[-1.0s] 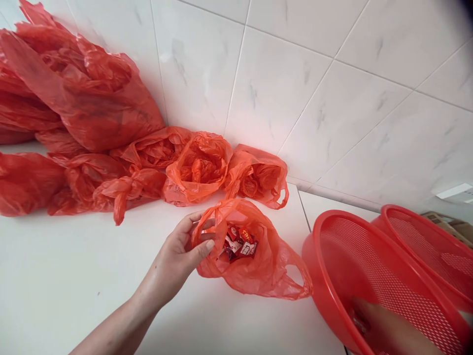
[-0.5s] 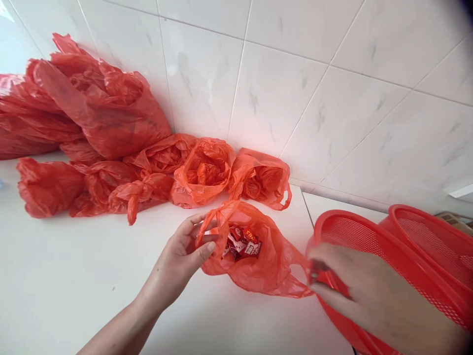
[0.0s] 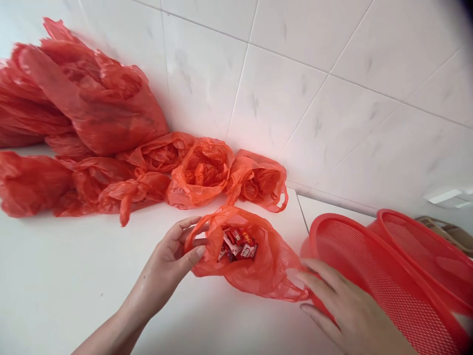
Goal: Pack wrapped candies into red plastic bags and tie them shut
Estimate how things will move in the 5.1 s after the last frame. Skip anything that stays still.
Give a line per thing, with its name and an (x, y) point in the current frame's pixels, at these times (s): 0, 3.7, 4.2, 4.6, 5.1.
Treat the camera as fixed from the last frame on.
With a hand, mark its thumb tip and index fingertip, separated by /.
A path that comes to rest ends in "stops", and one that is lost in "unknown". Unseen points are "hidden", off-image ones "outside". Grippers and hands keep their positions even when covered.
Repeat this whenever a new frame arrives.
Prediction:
red plastic bag with candies: (245, 254) (240, 237) (240, 226) (242, 245) (239, 254)
left hand: (207, 241)/(202, 219) (211, 217)/(209, 226) (207, 217)/(207, 228) (211, 215)/(207, 226) (218, 218)/(216, 225)

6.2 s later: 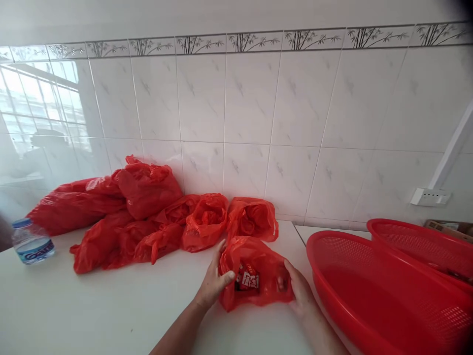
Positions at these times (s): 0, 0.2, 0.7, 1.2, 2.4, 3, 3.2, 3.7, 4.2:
red plastic bag with candies: (253, 274) (250, 271) (248, 261) (241, 257) (251, 233) (249, 231) (247, 234) (248, 246) (247, 247)
left hand: (233, 271)/(224, 241) (245, 277)/(237, 250) (232, 252)/(235, 251) (210, 241)/(218, 245) (223, 205)/(224, 209) (229, 204)/(228, 204) (238, 209)/(237, 208) (251, 234)/(254, 223) (241, 226)/(244, 223)
right hand: (283, 259)/(280, 271) (282, 256)/(275, 256) (261, 258)/(272, 253) (264, 256)/(264, 255) (287, 217)/(285, 216) (286, 207)/(278, 212) (256, 224)/(256, 208) (250, 226)/(249, 229) (258, 219)/(247, 225)

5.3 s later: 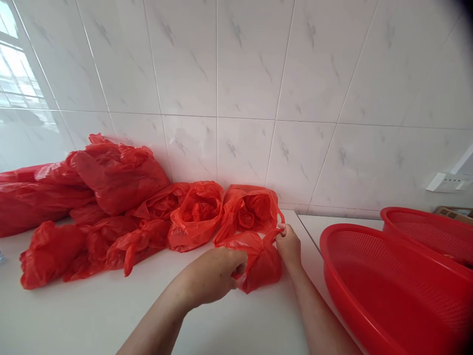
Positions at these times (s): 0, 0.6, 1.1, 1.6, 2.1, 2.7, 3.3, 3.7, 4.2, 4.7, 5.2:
red plastic bag with candies: (256, 261) (255, 265) (255, 262) (257, 268) (240, 292) (32, 318) (56, 297) stops
red plastic bag: hidden hidden hidden hidden hidden hidden hidden hidden (236, 220) (238, 223) (259, 237)
left hand: (228, 279)/(234, 277) (236, 270)/(247, 251) (234, 278)/(233, 284) (260, 292)/(257, 252) (215, 305)/(236, 285) (104, 289)/(115, 249) (255, 251)/(260, 233) (229, 233)/(234, 221) (234, 231)/(230, 218) (241, 237)/(229, 216) (233, 231)/(224, 216)
right hand: (278, 233)/(275, 224) (270, 237)/(263, 240) (266, 236)/(264, 243) unknown

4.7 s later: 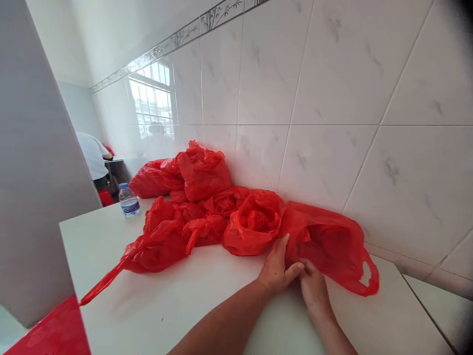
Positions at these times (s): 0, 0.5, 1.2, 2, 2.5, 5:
red plastic bag: (299, 247) (327, 277) (293, 276) (329, 336) (313, 305) (287, 330)
left hand: (302, 266)/(289, 235) (290, 254)/(281, 232) (288, 255)/(286, 232) (301, 286)/(300, 273) (304, 292)/(303, 296) outside
right hand: (297, 266)/(294, 265) (346, 271)/(331, 269) (294, 279)/(289, 261) unknown

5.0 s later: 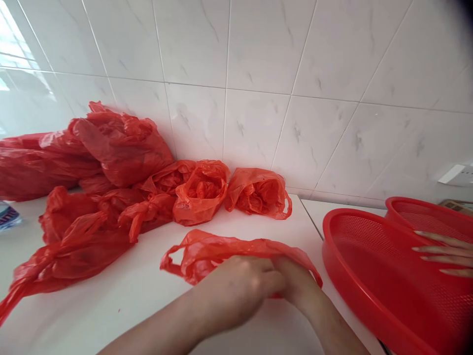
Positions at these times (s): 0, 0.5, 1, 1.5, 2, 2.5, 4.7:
red plastic bag: (236, 256) (263, 275) (264, 266) (260, 262) (264, 254) (261, 244) (276, 246)
left hand: (255, 286)/(261, 291) (241, 263)/(250, 269) (237, 266)/(247, 275) (235, 240)/(241, 232) (233, 236)/(232, 224) (229, 234)/(220, 220) (233, 238)/(227, 226)

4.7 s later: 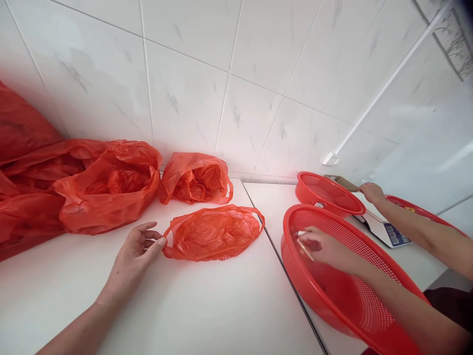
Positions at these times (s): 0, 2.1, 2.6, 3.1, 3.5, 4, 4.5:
red plastic bag: (213, 234) (213, 234) (213, 234) (213, 234) (212, 238) (220, 234) (211, 217)
handful of wrapped candies: (305, 245) (215, 235) (215, 235) (215, 235) (215, 235) hidden hidden
handful of red wrapped candies: hidden (299, 235) (283, 230) (258, 222) (227, 212) (206, 233) hidden

